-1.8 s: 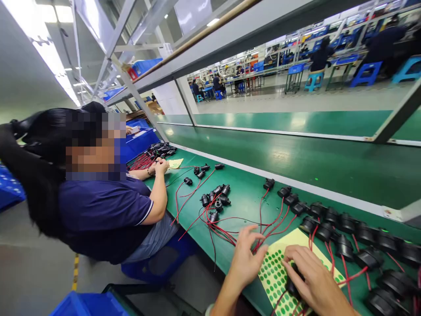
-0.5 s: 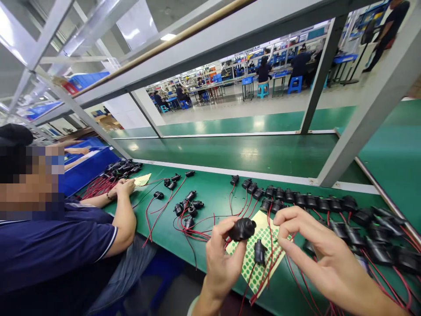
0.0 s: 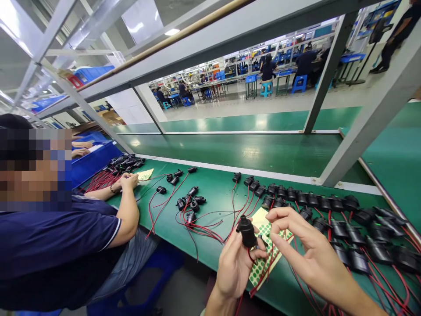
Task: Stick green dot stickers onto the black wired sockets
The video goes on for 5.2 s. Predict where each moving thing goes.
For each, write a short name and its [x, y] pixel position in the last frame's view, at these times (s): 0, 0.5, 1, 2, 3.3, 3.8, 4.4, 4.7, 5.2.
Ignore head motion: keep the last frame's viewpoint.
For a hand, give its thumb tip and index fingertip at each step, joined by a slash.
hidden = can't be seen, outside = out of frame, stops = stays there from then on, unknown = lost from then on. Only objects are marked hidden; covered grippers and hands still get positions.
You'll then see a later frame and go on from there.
black socket with red wires: [247, 232] [258, 241] [258, 246] [257, 249] [261, 251] [256, 250] [263, 255] [264, 257] [259, 258]
green dot sticker: hidden [270, 247] [265, 254] [264, 254] [271, 251] [265, 253] [271, 258] [268, 259] [263, 261]
left hand: [244, 231]/[254, 222] [260, 250]/[254, 229] [260, 256]/[257, 235] [259, 258]/[254, 237] [261, 259]/[256, 238] [257, 259]/[251, 237] [266, 265]/[261, 242] [267, 266]/[263, 243] [267, 266]/[256, 244]
right hand: [273, 233]/[273, 243] [276, 245]/[278, 254] [274, 252]/[273, 259] [280, 263]/[265, 257] [285, 258]/[274, 257] [279, 266]/[267, 259] [280, 258]/[275, 262] [277, 256]/[273, 263] [295, 270]/[277, 268]

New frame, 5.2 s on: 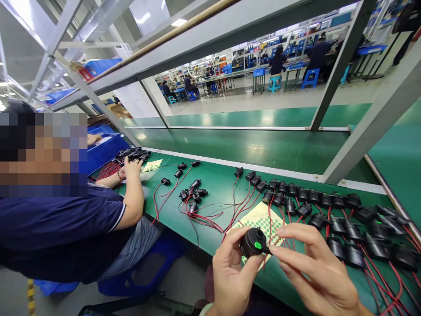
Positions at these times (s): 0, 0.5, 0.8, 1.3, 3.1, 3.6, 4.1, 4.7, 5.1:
black socket with red wires: [254, 243] [253, 248] [250, 246] [256, 250] [360, 200] hidden hidden hidden hidden
left hand: [261, 251]/[252, 230] [259, 254]/[251, 233] [259, 258]/[249, 233] [265, 260]/[256, 235] unknown
right hand: [287, 255]/[269, 252] [274, 259]/[254, 251] [287, 260]/[274, 250] [270, 268]/[252, 250] [349, 201]/[350, 185] [326, 206]/[329, 185] [294, 221]/[286, 218] [257, 218]/[252, 217] [255, 221]/[252, 220]

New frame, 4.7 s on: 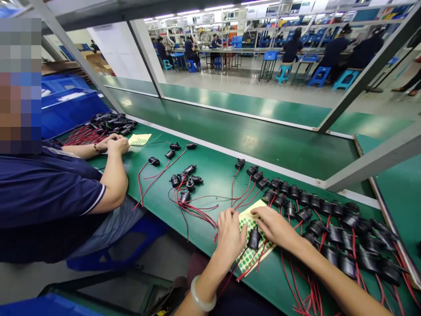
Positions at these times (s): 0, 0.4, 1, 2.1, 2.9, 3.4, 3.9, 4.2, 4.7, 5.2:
black socket with red wires: [197, 180] [197, 180] [197, 180] [197, 180] [201, 165] [246, 201] [254, 222] [254, 225] [255, 228] [253, 230]
green dot sticker: hidden hidden hidden hidden hidden hidden [281, 239] [279, 240] [275, 243] [265, 236]
left hand: [243, 223]/[241, 214] [244, 224]/[247, 220] [246, 223]/[247, 213] [238, 215]/[238, 207] [203, 167]/[201, 164] [265, 209]/[255, 195] [260, 230]/[262, 214] [259, 235]/[262, 218] [256, 238]/[263, 220] [260, 238]/[260, 221]
right hand: [256, 218]/[250, 216] [255, 221]/[251, 220] [252, 224]/[249, 224] [260, 222]/[257, 223] [286, 219]/[284, 222] [302, 224]/[298, 232] [288, 237]/[286, 246] [286, 240]/[280, 245] [285, 241]/[280, 245] [288, 252]/[281, 250]

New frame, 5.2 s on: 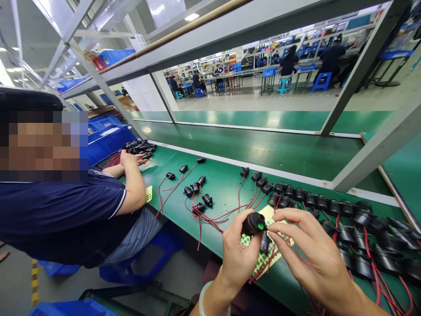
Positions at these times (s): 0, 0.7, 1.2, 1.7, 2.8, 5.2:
black socket with red wires: [254, 225] [252, 227] [253, 231] [250, 233] [260, 234] hidden
left hand: [258, 229]/[256, 213] [255, 232]/[255, 214] [255, 237]/[256, 218] [257, 239]/[257, 221] [260, 240]/[261, 219] unknown
right hand: [274, 232]/[267, 230] [274, 240]/[261, 232] [260, 235]/[262, 240] [261, 242]/[253, 239] [276, 244]/[266, 237] unknown

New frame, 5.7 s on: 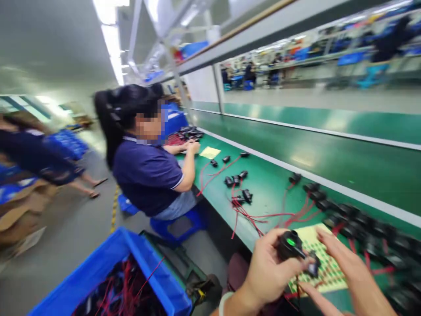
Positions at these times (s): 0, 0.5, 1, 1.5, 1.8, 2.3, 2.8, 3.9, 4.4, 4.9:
black socket with red wires: [290, 247] [313, 268] [316, 281] outside outside [408, 242] [408, 242] [408, 242] [408, 242] hidden
green dot sticker: [291, 242] [316, 258] hidden hidden hidden hidden hidden hidden hidden hidden
left hand: [323, 268]/[303, 242] [318, 285]/[304, 243] [325, 293]/[329, 278] [300, 263]/[306, 257] [311, 277]/[313, 253] [315, 269]/[313, 241] [320, 270]/[312, 239] [297, 245]/[301, 232] [297, 244]/[301, 234] [262, 206]/[267, 198]

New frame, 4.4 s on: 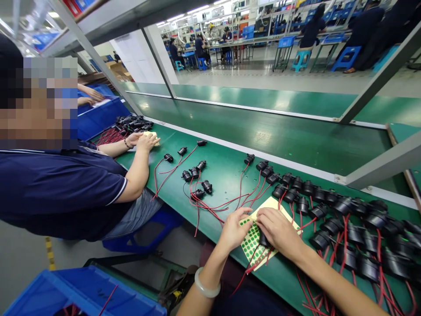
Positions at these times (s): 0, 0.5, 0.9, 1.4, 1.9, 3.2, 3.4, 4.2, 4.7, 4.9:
black socket with red wires: [207, 187] [208, 186] [209, 185] [211, 147] [267, 238] [267, 248] [267, 248] [263, 250] [252, 252] [255, 254]
green dot sticker: hidden hidden hidden hidden [321, 254] [277, 258] [276, 259] [269, 253] [257, 255] [261, 257]
left hand: [251, 222]/[254, 212] [219, 196]/[223, 186] [206, 187]/[212, 182] [220, 151]/[218, 150] [256, 241]/[264, 221] [248, 247]/[259, 243] [247, 247]/[258, 244] [241, 249]/[253, 248] [237, 250]/[244, 249] [239, 253]/[246, 252]
right hand: [258, 221]/[256, 225] [273, 219]/[271, 222] [294, 225]/[292, 228] [305, 228]/[304, 231] [325, 258]/[325, 269] [284, 258]/[283, 265] [284, 260]/[283, 266] [288, 269]/[280, 267] [281, 283]/[270, 268] [285, 294]/[276, 278]

